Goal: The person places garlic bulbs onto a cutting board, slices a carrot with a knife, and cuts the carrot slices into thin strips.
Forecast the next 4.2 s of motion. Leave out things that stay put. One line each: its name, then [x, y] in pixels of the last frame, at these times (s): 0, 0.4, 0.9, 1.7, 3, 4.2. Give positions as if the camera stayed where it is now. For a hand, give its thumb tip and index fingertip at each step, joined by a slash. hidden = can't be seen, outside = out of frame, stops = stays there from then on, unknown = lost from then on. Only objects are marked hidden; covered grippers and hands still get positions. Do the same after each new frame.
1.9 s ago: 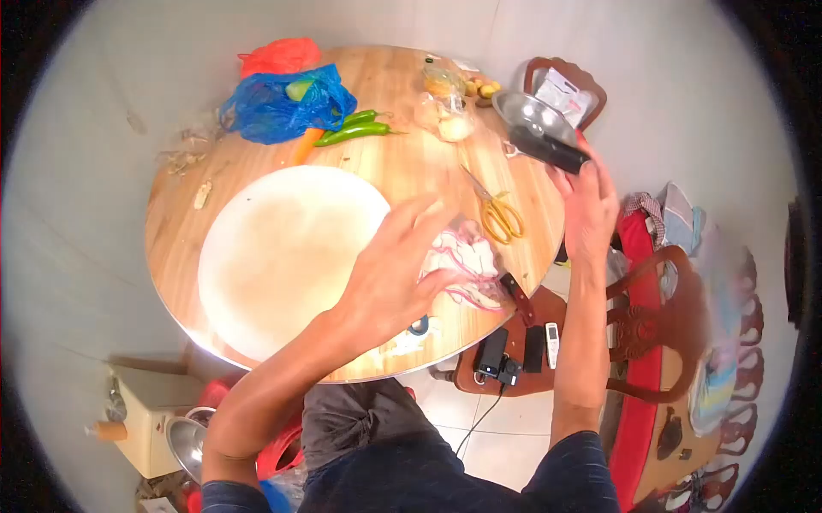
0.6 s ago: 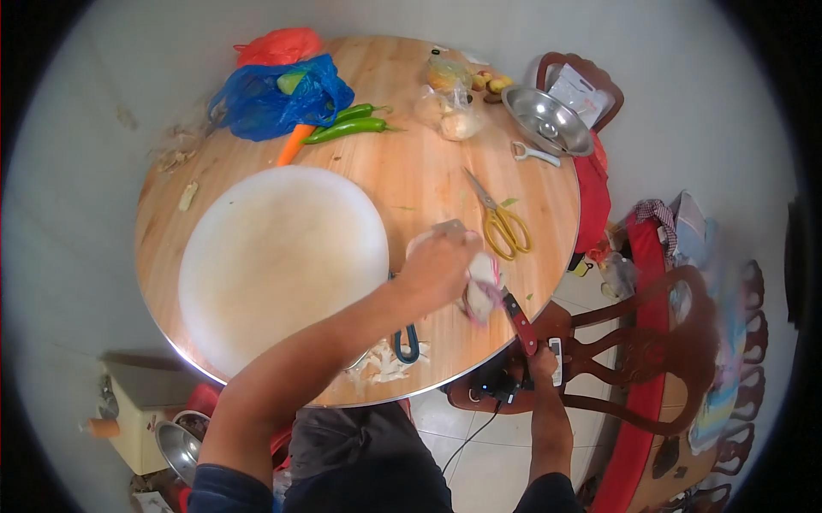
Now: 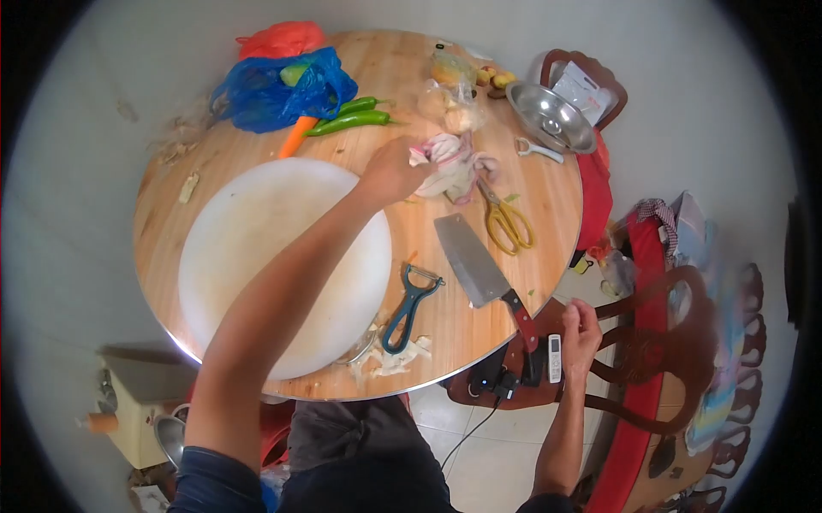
left hand: [426, 157]/[407, 139] [339, 318]/[342, 302] [295, 441]/[296, 433] [321, 438]/[328, 437] [323, 432]/[330, 439] [279, 408]/[273, 402]
right hand: [570, 310]/[575, 305] [517, 296]/[527, 282] [389, 369]/[383, 345] [429, 435]/[435, 431] [440, 428]/[442, 428] [455, 415]/[457, 414]

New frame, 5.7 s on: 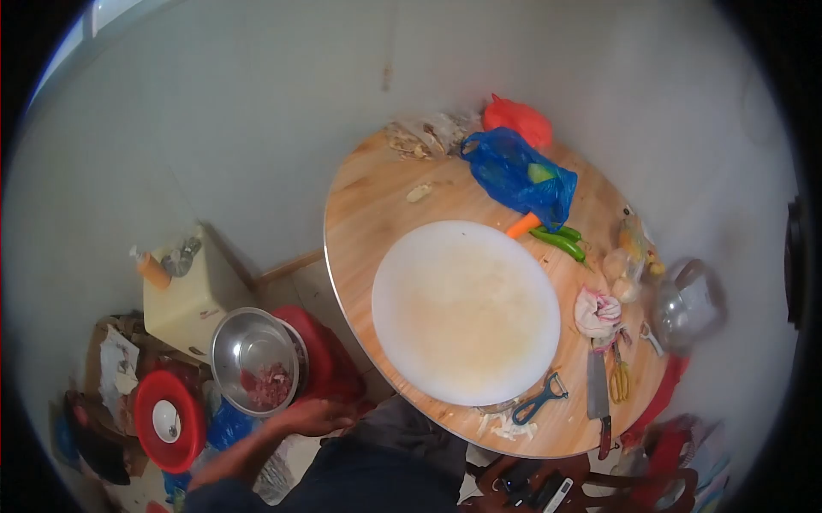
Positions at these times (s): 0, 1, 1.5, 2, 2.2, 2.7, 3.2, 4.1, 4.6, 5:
clear plastic bag of dried strips: [412, 139] [427, 137] [399, 147] [396, 152] stops
handful of garlic bulbs: hidden [450, 136] [450, 136] [450, 136] [450, 136] [450, 136] [450, 136] [450, 139] [477, 114] [485, 261]
left hand: [352, 422]/[353, 415] [413, 156]/[412, 154] [377, 177]/[384, 178] [366, 200]/[380, 183] [355, 209]/[363, 192] [362, 199]/[357, 180] [354, 204]/[350, 181] [357, 206]/[354, 184] [358, 210]/[352, 185] [354, 203]/[356, 179]
right hand: [457, 506]/[458, 504] [462, 273]/[463, 270] [463, 267]/[462, 265] [540, 350]/[540, 342] [547, 349]/[547, 341] [486, 157]/[488, 150] [452, 124]/[465, 117] [444, 138]/[448, 127] [472, 103]/[472, 98] [492, 249]/[481, 230]

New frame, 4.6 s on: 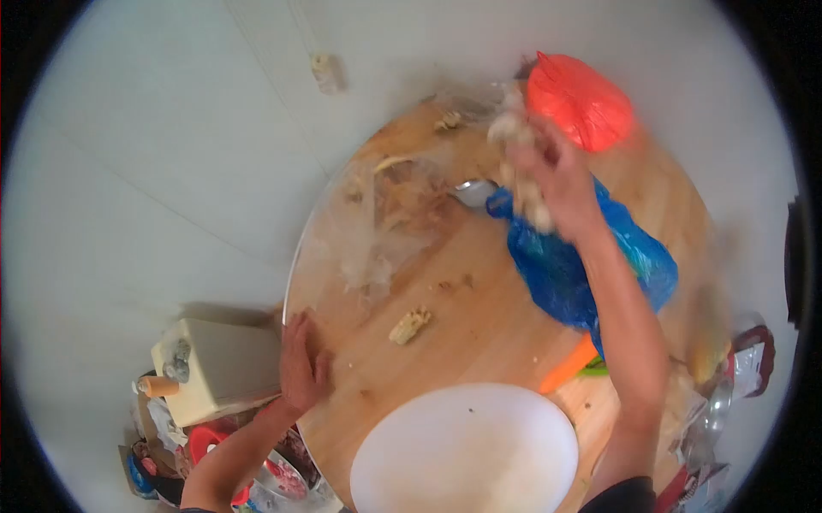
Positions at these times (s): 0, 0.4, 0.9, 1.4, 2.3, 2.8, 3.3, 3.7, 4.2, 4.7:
handful of garlic bulbs: [520, 167] [490, 455] [505, 470] stops
white garlic bulb: hidden [519, 164] [519, 164] [515, 160] [620, 315] [527, 475] [512, 495] [529, 508] stops
brownish garlic bulb: [448, 122] [448, 122] [448, 122] [452, 122] [460, 122] [517, 436] [476, 488] [468, 502] outside outside
left hand: [324, 354]/[307, 319] [315, 348]/[306, 317] [459, 173]/[482, 142] [465, 157]/[477, 138] [458, 128]/[462, 120] [498, 458]/[529, 451] [460, 504]/[491, 507] outside [429, 506]/[442, 482] [404, 485]/[398, 455]
right hand: [509, 150]/[508, 122] [496, 465]/[484, 452] [510, 400]/[509, 373] [509, 160]/[507, 143] [610, 321]/[623, 297] [539, 501]/[555, 483] outside/[525, 508] outside outside outside

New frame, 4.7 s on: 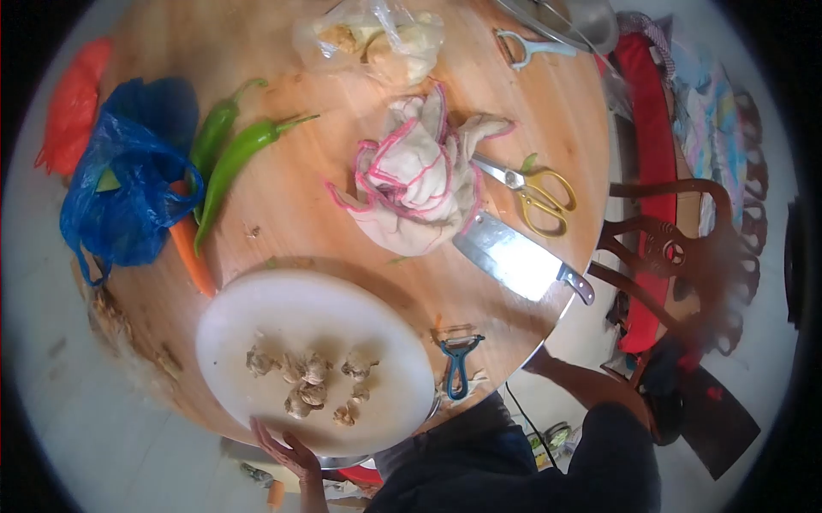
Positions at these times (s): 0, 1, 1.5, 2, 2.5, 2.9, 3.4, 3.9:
brownish garlic bulb: [347, 413] [347, 413] [347, 413] [347, 413] [347, 413] [336, 402] [353, 404] [364, 410]
left hand: [283, 432]/[256, 420] [285, 428]/[254, 422] [286, 438]/[256, 424] [282, 427]/[259, 430] [281, 430]/[260, 423] [281, 431]/[261, 425] [335, 456]/[310, 458] [371, 441]/[363, 433]
right hand: [503, 354]/[499, 346] [458, 348]/[455, 341] [464, 326]/[461, 319] [506, 330]/[503, 325] [404, 451]/[391, 448] [349, 426]/[335, 416] [356, 438]/[355, 426] [378, 439]/[366, 429]

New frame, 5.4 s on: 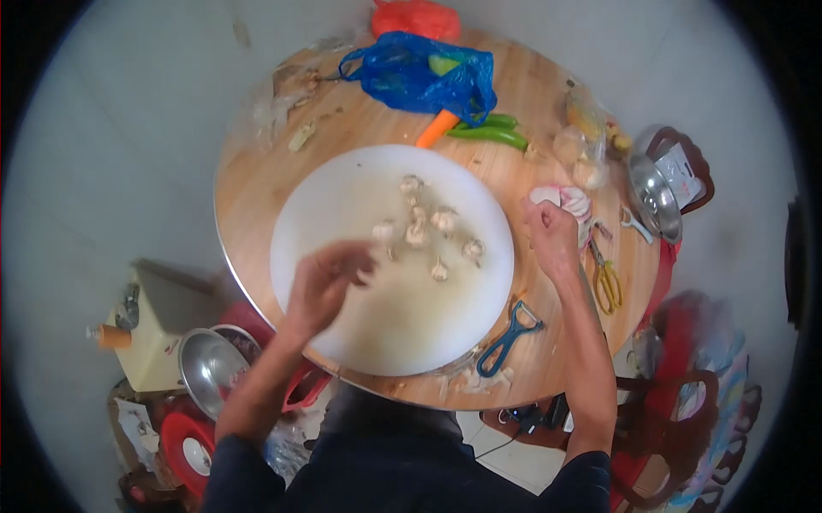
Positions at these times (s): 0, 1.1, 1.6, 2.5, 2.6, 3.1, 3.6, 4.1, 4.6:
cleaver with red-brown handle: [582, 306] [582, 306] [582, 306] [581, 306] [582, 306] [595, 308] [479, 330] [569, 323] [572, 296]
peeled carrot: [437, 128] [437, 128] [447, 123] [401, 122] [388, 136] [355, 258] [335, 309] stops
left hand: [359, 267]/[372, 245] [413, 148]/[399, 127] [442, 142]/[431, 126] [389, 133]/[391, 125] [369, 153]/[378, 137] [317, 276]/[341, 243] [296, 308]/[321, 288] [308, 326]/[327, 280] [342, 330]/[365, 287]
right hand: [519, 213]/[528, 219] [543, 306]/[546, 309] [578, 329]/[579, 324] [596, 349]/[608, 332] [599, 351]/[608, 331] [610, 357]/[611, 345] [517, 373]/[527, 369] [585, 367]/[591, 366] [583, 346]/[590, 326]

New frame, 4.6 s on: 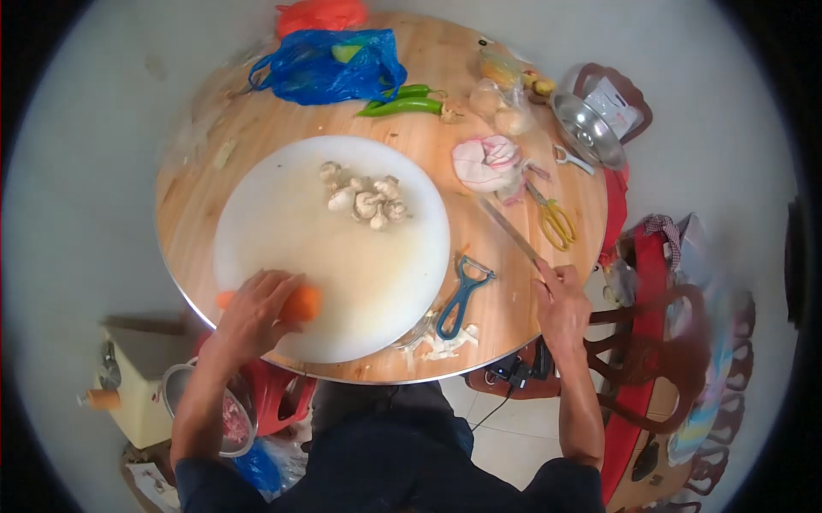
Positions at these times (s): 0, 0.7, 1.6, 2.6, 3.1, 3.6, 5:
white cloth with pink trim: [487, 163] [479, 161] [308, 216] [379, 286] [493, 176] [482, 170] [500, 174]
cleaver with red-brown handle: [516, 239] [505, 244] [505, 244] [505, 244] [505, 244] [502, 242] [575, 212]
peeled carrot: [280, 303] [299, 310] [224, 362] [254, 333] [284, 310] [299, 296] [263, 300]
left hand: [294, 326]/[302, 278] [318, 336]/[319, 281] [261, 379]/[224, 332] [281, 354]/[255, 305] [315, 328]/[316, 284] [323, 323]/[328, 269] [479, 177]/[477, 161]
right hand: [542, 286]/[542, 264] [481, 176]/[489, 144] [277, 172]/[264, 145] [401, 306]/[369, 295] [501, 174]/[483, 158] [528, 278]/[536, 257] [567, 261]/[556, 262]

